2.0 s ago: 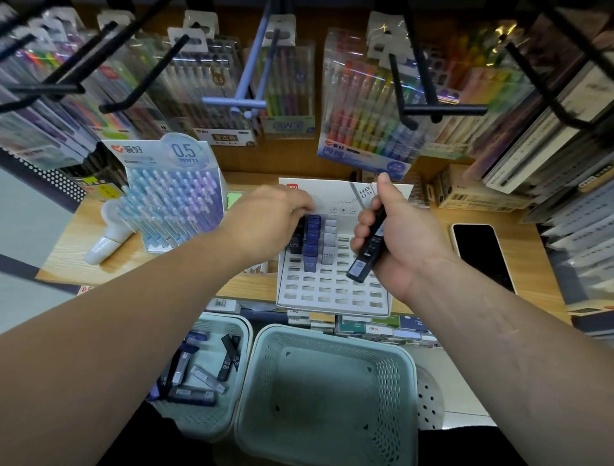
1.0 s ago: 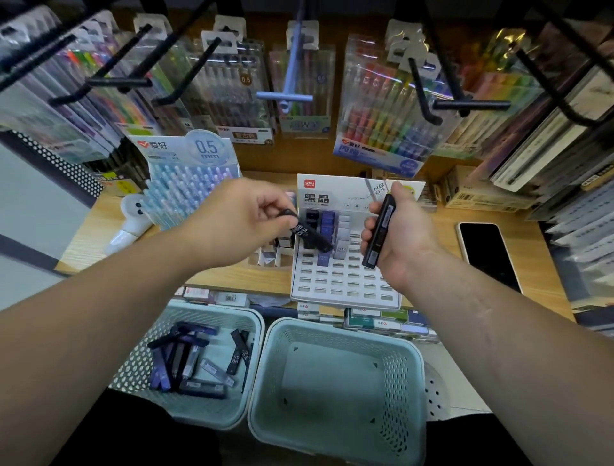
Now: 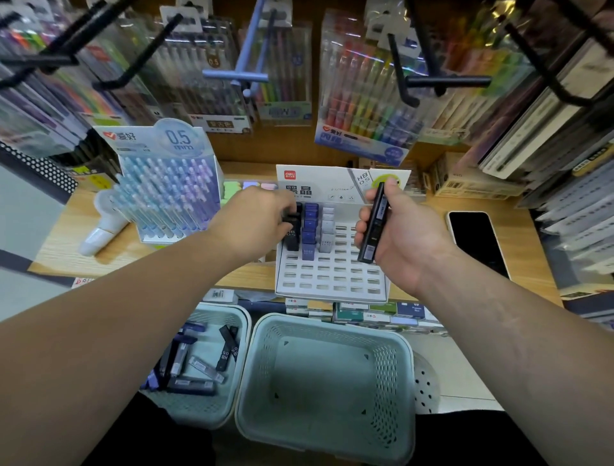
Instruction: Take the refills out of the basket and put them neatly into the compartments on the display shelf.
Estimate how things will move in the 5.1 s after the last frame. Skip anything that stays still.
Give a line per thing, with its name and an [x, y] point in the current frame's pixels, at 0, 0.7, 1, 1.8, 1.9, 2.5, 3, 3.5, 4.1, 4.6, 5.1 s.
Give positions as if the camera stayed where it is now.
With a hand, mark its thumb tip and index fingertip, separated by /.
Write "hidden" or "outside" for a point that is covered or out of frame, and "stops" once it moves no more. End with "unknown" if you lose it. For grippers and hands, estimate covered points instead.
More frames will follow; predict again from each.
black refill case: [374, 223] [372, 220] [351, 220] [305, 236] [301, 241] [293, 241] [292, 245] stops
bunch of black and blue refill cases: [168, 363] [168, 363] [168, 363] [168, 363] [168, 363] [168, 363] [168, 363] [168, 363] [168, 363] [168, 363] [174, 348]
left hand: [288, 220]/[291, 210] [292, 224]/[294, 226] [281, 239]/[268, 237] [280, 278]/[283, 276] [282, 277]/[284, 276] [283, 274]/[283, 281] [283, 275]/[285, 280] [283, 275]/[284, 281] [181, 304]/[170, 314] [142, 343]/[133, 353] [177, 351]/[157, 343]
right hand: [387, 178]/[363, 196] [374, 197]/[345, 196] [343, 214]/[341, 204] [312, 228]/[303, 221] [307, 232]/[303, 217] [294, 232]/[289, 223] [292, 238]/[287, 229] [295, 242]/[292, 235] [232, 316]/[252, 309] [237, 332]/[249, 325] [240, 335]/[249, 327]

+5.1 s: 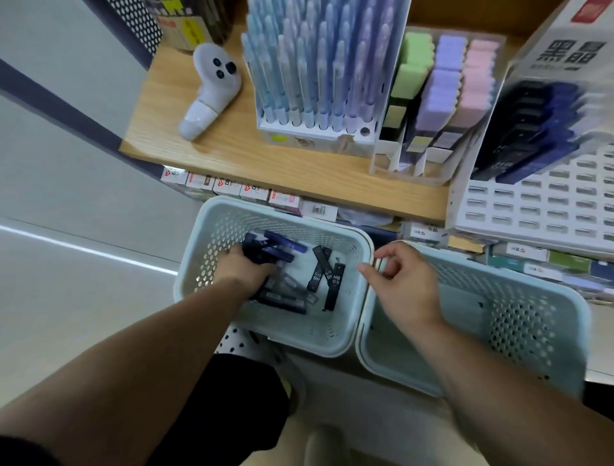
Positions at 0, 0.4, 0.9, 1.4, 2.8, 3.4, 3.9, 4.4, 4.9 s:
bunch of black and blue refill cases: [259, 259] [261, 256] [269, 262] [270, 265] [278, 275] [281, 271] [288, 277] [287, 280] [381, 296]
black refill case: hidden hidden hidden hidden hidden hidden hidden [303, 253] [404, 212]
left hand: [275, 266]/[249, 253] [295, 259]/[247, 250] [292, 259]/[240, 248] [295, 268]/[240, 253] [292, 280]/[271, 270] [291, 275]/[274, 261] [299, 290]/[294, 273] [300, 303]/[302, 282] [424, 324]/[431, 282]
right hand: [360, 265]/[374, 258] [358, 265]/[375, 257] [357, 265]/[377, 252] [357, 264]/[377, 250] [356, 265]/[375, 249] [357, 265]/[377, 254] [358, 266]/[376, 253] [359, 266]/[374, 257] [418, 227]/[424, 253]

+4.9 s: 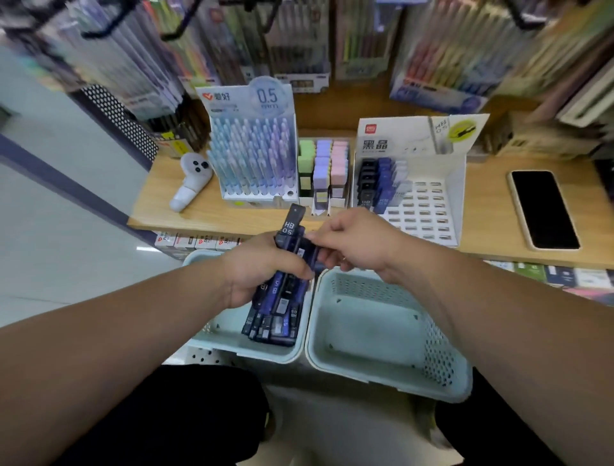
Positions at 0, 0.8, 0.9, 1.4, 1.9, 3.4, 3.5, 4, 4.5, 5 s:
bunch of black and blue refill cases: [283, 269] [303, 206] [309, 204] [317, 197] [297, 210] [307, 208] [305, 211] [304, 216] [297, 218] [296, 218]
blue refill case: [312, 255] [407, 146] [389, 153] [378, 187] [391, 200] [381, 194] [381, 194] hidden hidden hidden
black refill case: hidden [320, 215] [325, 213] [334, 203] [312, 218] [363, 148] [370, 156] [379, 201] [365, 203] [367, 203]
black refill case: [291, 226] [273, 162] [280, 157] [288, 148] [272, 165] [280, 160] [278, 165] [278, 171] [271, 172] [270, 171]
left hand: [308, 282]/[316, 264] [326, 183]/[325, 181] [334, 181]/[336, 176] [344, 176]/[342, 171] [322, 190]/[321, 187] [329, 176]/[326, 176] [327, 182]/[324, 181] [323, 192]/[323, 187] [315, 199]/[317, 189] [314, 199]/[315, 190]
right hand: [308, 236]/[314, 250] [425, 150]/[435, 129] [405, 160]/[415, 141] [375, 181]/[362, 160] [392, 187]/[388, 181] [375, 152]/[381, 140] [385, 152]/[392, 143] [377, 188]/[373, 186] [371, 194]/[369, 186] [372, 194]/[370, 190]

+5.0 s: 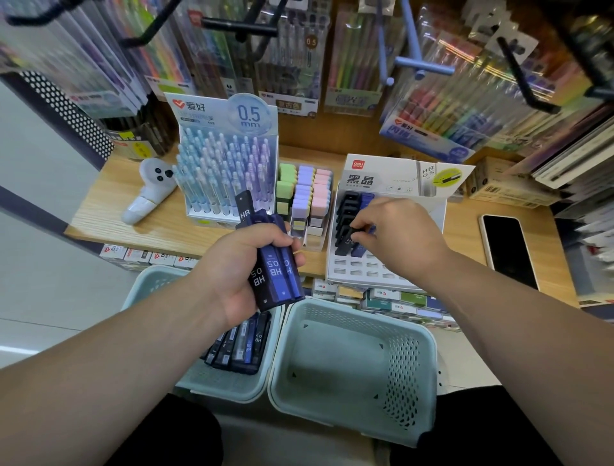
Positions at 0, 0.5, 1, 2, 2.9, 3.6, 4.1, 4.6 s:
bunch of black and blue refill cases: [272, 261] [283, 271] [298, 300] [284, 284] [283, 279] [286, 276] [305, 300] [308, 311]
black refill case: [247, 211] [271, 215] [316, 233] [346, 246] [346, 248] [345, 256] stops
blue refill case: hidden hidden hidden hidden hidden hidden [319, 258] [349, 237]
left hand: [293, 241]/[295, 230] [311, 262]/[321, 240] [330, 309]/[339, 287] [310, 273]/[313, 269] [309, 264]/[310, 260] [313, 262]/[319, 256] [344, 304]/[348, 279] [344, 315]/[352, 293]
right hand: [353, 232]/[351, 228] [335, 234]/[339, 228] [312, 224]/[328, 237] [343, 234]/[346, 232] [345, 238]/[348, 233] [323, 233]/[335, 237] [325, 238]/[336, 249] [347, 227]/[358, 232]

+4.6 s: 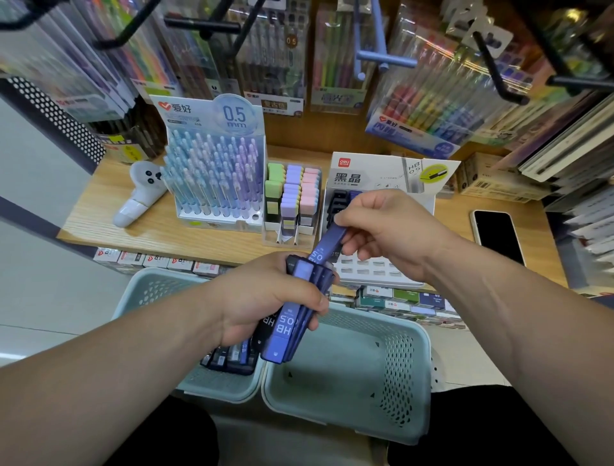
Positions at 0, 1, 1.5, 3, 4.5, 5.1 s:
bunch of black and blue refill cases: [293, 307] [280, 299] [276, 289] [290, 298] [279, 268] [281, 271]
blue refill case: [334, 233] [362, 252] [366, 255] hidden [353, 253] hidden
blue refill case: hidden [283, 313] [281, 300] [295, 305] [379, 230] [356, 257]
left hand: [328, 311]/[337, 289] [315, 301]/[314, 275] [306, 280]/[303, 273] [342, 291]/[335, 276] [321, 246]/[317, 245] [302, 244]/[305, 247]
right hand: [333, 224]/[342, 228] [360, 257]/[346, 226] [360, 239]/[367, 235] [303, 249]/[305, 248] [371, 221]/[367, 198] [362, 252]/[362, 247]

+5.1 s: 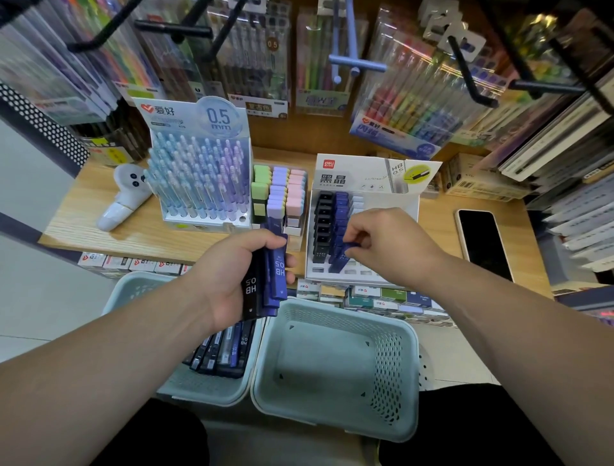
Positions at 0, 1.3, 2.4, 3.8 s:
bunch of black and blue refill cases: [266, 272] [267, 271] [287, 260] [296, 267]
blue refill case: [277, 261] [317, 238] [390, 204] hidden
blue refill case: hidden [271, 276] [293, 262] [314, 259]
left hand: [287, 245]/[289, 248] [303, 247]/[301, 236] [301, 236]/[314, 231] [328, 237]/[334, 239]
right hand: [347, 252]/[347, 247] [336, 221]/[347, 213] [393, 196]/[403, 187] [326, 207]/[337, 226]

